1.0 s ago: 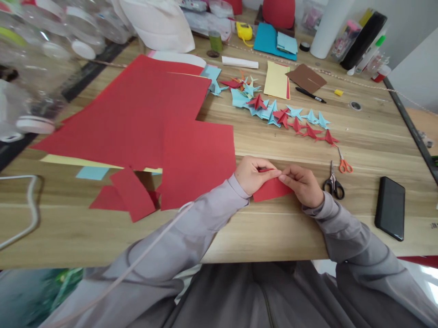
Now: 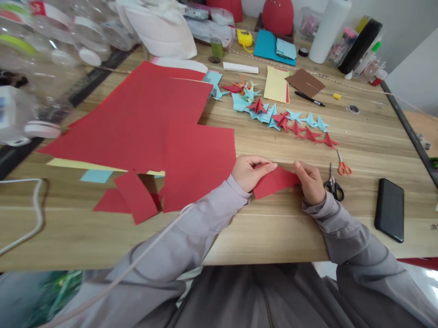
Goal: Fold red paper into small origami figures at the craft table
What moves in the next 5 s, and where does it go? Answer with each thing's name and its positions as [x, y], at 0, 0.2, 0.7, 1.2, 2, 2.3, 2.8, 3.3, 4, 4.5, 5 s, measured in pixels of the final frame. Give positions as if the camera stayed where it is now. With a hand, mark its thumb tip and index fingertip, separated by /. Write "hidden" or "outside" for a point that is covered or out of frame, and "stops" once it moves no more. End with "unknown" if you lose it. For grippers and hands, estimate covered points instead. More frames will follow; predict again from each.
small folded red paper: [275, 181] [275, 183] [290, 177] [291, 188] [292, 187] [292, 179] [291, 180] [291, 186] [275, 189] [278, 184] [282, 185]
left hand: [283, 166]/[275, 168] [282, 168]/[277, 169] [285, 181]/[282, 184] [287, 187]/[276, 191] [293, 187]/[278, 190] [289, 180]/[277, 185] [281, 177]/[277, 182] [281, 182]/[277, 187] [282, 175]/[278, 179] [282, 171]/[278, 169] [286, 167]/[281, 173]
right hand: [290, 164]/[291, 182] [280, 175]/[284, 177] [279, 176]/[286, 181] [278, 183]/[281, 181] [291, 163]/[288, 179] [281, 174]/[289, 181] [282, 173]/[287, 178] [281, 174]/[288, 183] [277, 184]/[280, 183] [280, 177]/[282, 177] [280, 177]/[281, 177]

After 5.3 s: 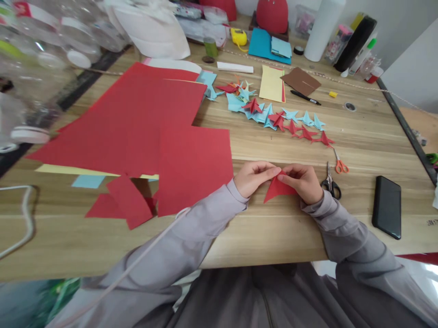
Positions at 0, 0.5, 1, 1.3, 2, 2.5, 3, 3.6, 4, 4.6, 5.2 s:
left hand: [285, 169]/[280, 173] [282, 176]/[280, 173] [282, 179]/[282, 180] [280, 174]/[280, 175] [282, 171]/[280, 174] [279, 170]/[277, 180] [280, 171]/[278, 182] [279, 177]/[278, 182] [284, 181]/[281, 182] [284, 185]/[278, 190] [282, 185]/[277, 189]
right hand: [276, 177]/[278, 177] [279, 173]/[279, 175] [279, 173]/[281, 175] [282, 170]/[280, 173] [278, 174]/[278, 175] [276, 178]/[278, 175] [273, 181]/[277, 175] [278, 174]/[279, 175] stops

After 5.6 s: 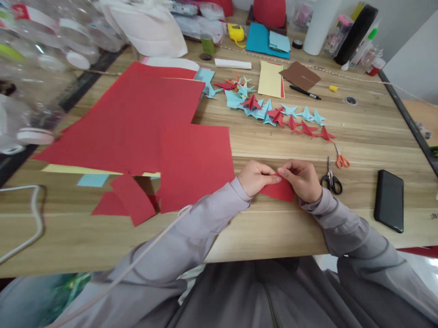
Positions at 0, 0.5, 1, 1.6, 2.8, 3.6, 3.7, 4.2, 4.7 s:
small folded red paper: [280, 189] [281, 187] [282, 184] [282, 180] [273, 172] [269, 179] [269, 179] [269, 181] [271, 184]
left hand: [283, 178]/[280, 181] [278, 175]/[275, 183] [280, 171]/[264, 183] [280, 163]/[251, 176] [276, 158]/[273, 160] [274, 160]/[274, 162] [276, 160]/[274, 162] [275, 160]/[273, 163] [275, 166]/[276, 170]
right hand: [277, 170]/[281, 176] [275, 172]/[282, 176] [281, 165]/[287, 172] [286, 159]/[290, 167] [279, 170]/[277, 158] [284, 172]/[271, 170] [284, 172]/[272, 170] [282, 174]/[271, 170] [275, 171]/[275, 180]

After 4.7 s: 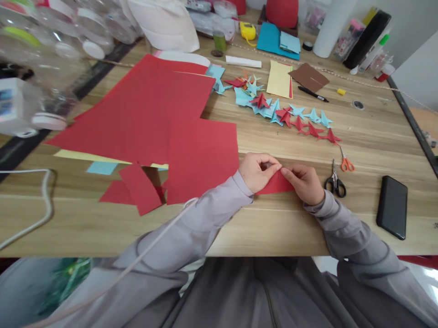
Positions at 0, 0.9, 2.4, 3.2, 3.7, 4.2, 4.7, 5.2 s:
small folded red paper: [276, 183] [277, 179] [277, 185] [285, 188] [286, 181] [296, 173] [284, 173] [276, 184]
left hand: [281, 165]/[281, 169] [284, 162]/[281, 164] [285, 166]/[280, 172] [283, 174]/[281, 181] [280, 171]/[281, 177] [274, 165]/[274, 170] [283, 167]/[278, 173] [287, 169]/[282, 172]
right hand: [281, 170]/[280, 180] [284, 168]/[281, 174] [277, 176]/[281, 182] [285, 169]/[290, 180] [287, 162]/[292, 171] [299, 154]/[303, 165] [282, 171]/[283, 176] [279, 177]/[284, 186]

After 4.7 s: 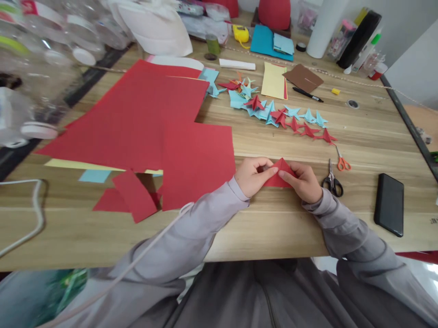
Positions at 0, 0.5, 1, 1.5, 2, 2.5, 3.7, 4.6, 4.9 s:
small folded red paper: [280, 174] [272, 186] [273, 188] [273, 192] [279, 190] [281, 192] [279, 175] [278, 178] [277, 181]
left hand: [279, 169]/[275, 175] [283, 171]/[278, 173] [282, 171]/[278, 173] [281, 175]/[277, 178] [277, 174]/[278, 180] [275, 175]/[276, 182] [278, 160]/[268, 166] [284, 173]/[274, 174] [284, 173]/[274, 174]
right hand: [278, 173]/[280, 177] [275, 179]/[280, 187] [278, 175]/[282, 187] [277, 177]/[286, 190] [278, 176]/[280, 178] [280, 178]/[281, 178] [290, 160]/[296, 168] [279, 171]/[280, 171] [278, 173]/[280, 174]

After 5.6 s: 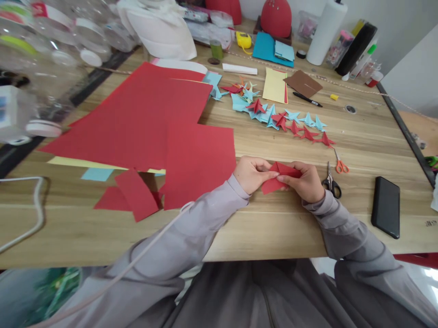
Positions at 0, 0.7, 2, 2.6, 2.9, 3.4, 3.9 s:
small folded red paper: [280, 177] [283, 167] [281, 173] [281, 171] [280, 169] [292, 161] [283, 157]
left hand: [284, 175]/[275, 174] [277, 168]/[273, 172] [278, 170]/[280, 162] [277, 171]/[281, 165] [277, 170]/[280, 164] [278, 159]/[279, 156] [280, 164]/[276, 165]
right hand: [276, 179]/[279, 174] [282, 168]/[287, 167] [285, 167]/[283, 168] [289, 167]/[285, 163] [284, 173]/[282, 166] [293, 159]/[289, 164] [307, 152]/[284, 162]

